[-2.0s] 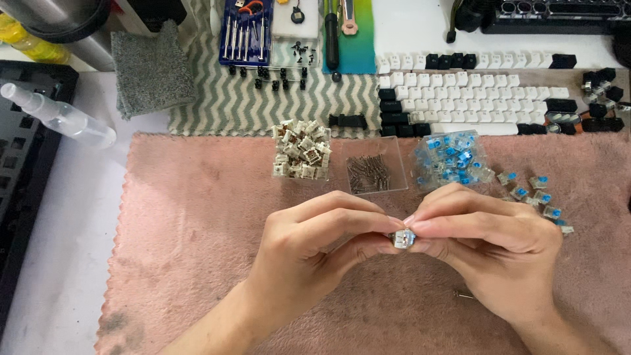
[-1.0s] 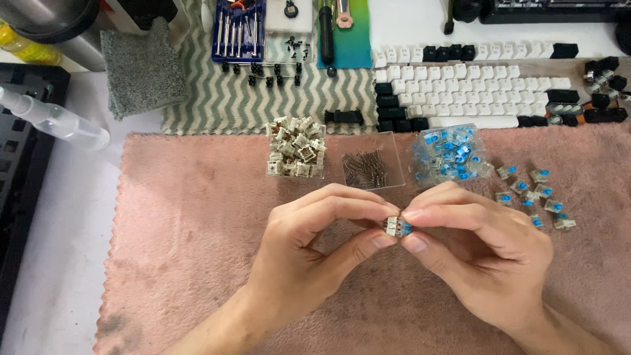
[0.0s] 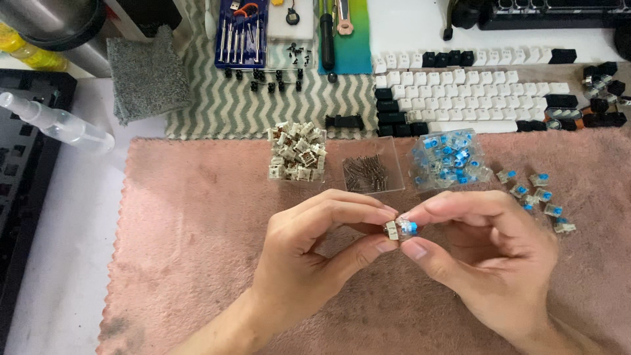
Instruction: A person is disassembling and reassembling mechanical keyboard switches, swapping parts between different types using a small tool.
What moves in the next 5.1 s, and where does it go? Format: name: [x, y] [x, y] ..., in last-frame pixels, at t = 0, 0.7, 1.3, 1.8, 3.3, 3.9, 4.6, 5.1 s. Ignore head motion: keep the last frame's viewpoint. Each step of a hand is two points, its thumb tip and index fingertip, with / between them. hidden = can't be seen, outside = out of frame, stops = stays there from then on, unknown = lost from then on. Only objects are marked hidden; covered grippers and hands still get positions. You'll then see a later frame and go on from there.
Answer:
keyboard switch with blue stem and white base: [398, 230] [401, 224] [399, 225] [397, 225] [387, 215] [388, 214] [397, 226] [399, 227]
clear plastic switch top housing: [406, 228] [407, 225] [404, 226] [404, 228] [430, 219] [426, 211] [402, 225] [401, 226]
left hand: [391, 238]/[387, 223] [390, 247]/[393, 209] [390, 249]/[394, 215] [388, 239]/[394, 212] [381, 232]/[389, 202] [382, 229]/[390, 201] [387, 240]/[396, 210] [388, 240]/[397, 211]
right hand: [411, 246]/[435, 214] [412, 239]/[434, 214] [406, 237]/[424, 215] [404, 238]/[423, 216] [432, 235]/[431, 207] [425, 222]/[434, 197] [407, 236]/[407, 215] [406, 237]/[402, 215]

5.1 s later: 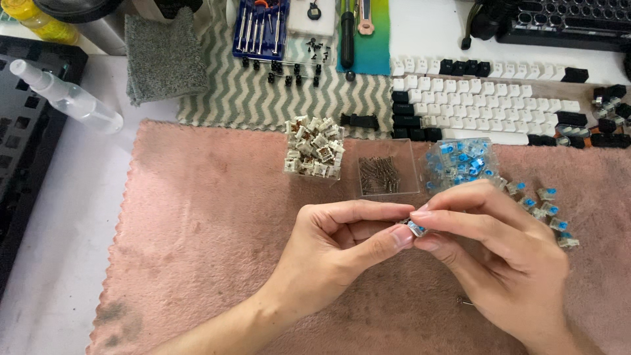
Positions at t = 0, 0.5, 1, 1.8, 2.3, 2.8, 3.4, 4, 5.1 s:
keyboard switch with blue stem and white base: [414, 228] [413, 231] [412, 237] [421, 241] [419, 245] stops
clear plastic switch top housing: [417, 228] [416, 231] [416, 239] [425, 242] [423, 245] stops
left hand: [403, 240]/[412, 212] [403, 243]/[412, 215] [409, 256]/[399, 233] [411, 256]/[413, 228] [411, 255]/[405, 231] [407, 257]/[407, 236] [393, 245]/[408, 234] [405, 256]/[413, 237] [398, 251]/[408, 240]
right hand: [420, 239]/[419, 216] [419, 244]/[416, 221] [421, 250]/[414, 230] [425, 249]/[425, 228] [419, 256]/[427, 236] [420, 257]/[427, 236] [416, 251]/[424, 235] [413, 257]/[422, 238] [416, 256]/[427, 235]

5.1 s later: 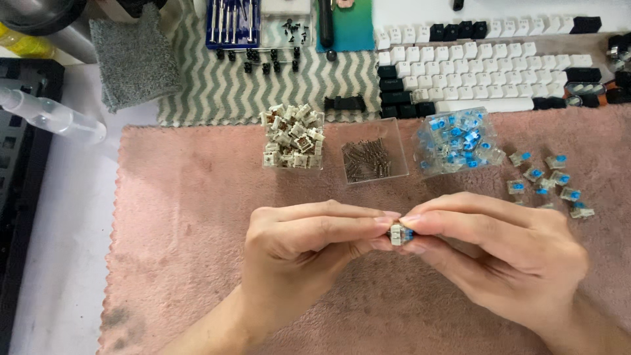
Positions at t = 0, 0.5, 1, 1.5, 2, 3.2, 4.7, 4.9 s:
keyboard switch with blue stem and white base: [400, 235] [400, 239] [402, 220] [397, 225] [398, 232] [402, 234] [397, 224] [398, 227]
clear plastic switch top housing: [405, 235] [405, 239] [407, 219] [403, 226] [403, 232] [406, 234] [400, 224] [402, 226]
left hand: [381, 242]/[389, 230] [372, 236]/[389, 235] [378, 236]/[391, 221] [389, 242]/[388, 215] [385, 243]/[393, 221] [391, 254]/[386, 226] [390, 246]/[388, 214] [391, 242]/[390, 218]

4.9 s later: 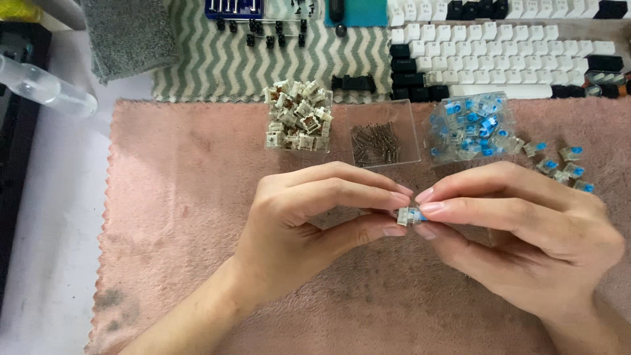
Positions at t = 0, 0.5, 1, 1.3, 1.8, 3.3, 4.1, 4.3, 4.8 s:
keyboard switch with blue stem and white base: [409, 216] [408, 218] [408, 227] [407, 232] [411, 205] [403, 203] [393, 241] [373, 244] [356, 235]
small silver precision screwdriver: [473, 277] [473, 277] [473, 277] [473, 277] [473, 277] hidden [533, 248] [467, 237] [425, 219]
clear plastic switch top housing: [414, 215] [413, 217] [411, 227] [411, 232] [417, 205] [407, 200] hidden hidden hidden
left hand: [403, 232]/[404, 206] [398, 231]/[403, 206] [396, 230]/[403, 218] [397, 233]/[404, 222] [403, 234]/[402, 189] [404, 220]/[403, 189] [416, 277]/[388, 242] [393, 279]/[370, 247] [373, 266]/[352, 240]
right hand: [417, 224]/[430, 208] [419, 227]/[428, 211] [425, 236]/[425, 219] [423, 239]/[422, 225] [428, 212]/[425, 190] [415, 212]/[416, 189] [501, 270]/[489, 253] [458, 238]/[455, 240] [436, 226]/[435, 222]

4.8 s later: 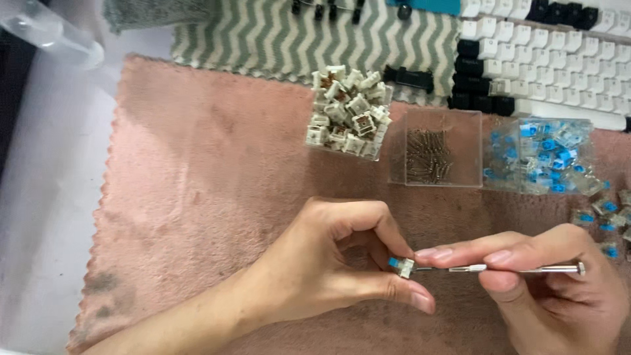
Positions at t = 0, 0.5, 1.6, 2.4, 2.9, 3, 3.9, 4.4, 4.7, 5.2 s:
keyboard switch with blue stem and white base: [402, 266] [401, 279] [411, 254] [395, 268] [391, 266] [392, 267] [397, 262] [410, 247] stops
small silver precision screwdriver: [498, 268] [482, 263] [498, 259] [423, 270] [417, 272] [419, 275] [471, 279] [480, 278] [470, 278] [430, 269]
left hand: [423, 309]/[396, 271] [421, 319]/[411, 279] [421, 281]/[421, 252] [402, 286]/[405, 267] [401, 282]/[403, 268] [399, 285]/[407, 268] [402, 287]/[404, 257] [413, 279]/[421, 227] [416, 272]/[420, 238] [415, 273]/[416, 261]
right hand: [497, 270]/[499, 266] [472, 269]/[476, 262] [477, 261]/[480, 259] [436, 273]/[431, 267] [427, 276]/[428, 270] [429, 279]/[426, 265] [438, 271]/[435, 264] [444, 265]/[444, 249] [440, 263]/[445, 250] [426, 281]/[431, 266]

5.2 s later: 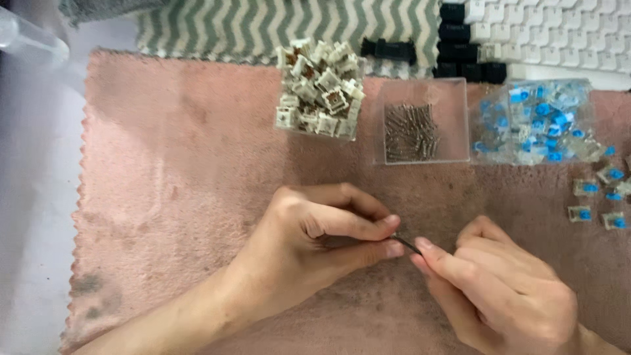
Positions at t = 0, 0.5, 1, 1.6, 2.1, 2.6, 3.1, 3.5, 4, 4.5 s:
keyboard switch with blue stem and white base: [391, 229] [392, 231] [392, 233] [395, 247] [388, 253] [388, 254] [396, 243] [400, 241] [396, 231] [398, 241]
small silver precision screwdriver: [414, 248] [451, 269] [477, 247] [467, 255] [458, 260] [459, 265] [459, 274] [463, 272] [470, 270] [454, 268]
left hand: [398, 253]/[398, 240] [395, 254]/[397, 240] [393, 261]/[403, 199] [400, 271]/[405, 239] [395, 270]/[403, 253] [391, 264]/[399, 248] [398, 270]/[408, 239] [400, 274]/[412, 235] [401, 256]/[411, 222] [406, 267]/[399, 232]
right hand: [414, 261]/[417, 245] [413, 261]/[418, 260] [443, 243]/[437, 228] [438, 256]/[429, 240] [425, 266]/[416, 247] [427, 263]/[424, 260] [425, 264]/[426, 242] [434, 268]/[431, 243] [437, 268]/[435, 254] [433, 268]/[427, 238]

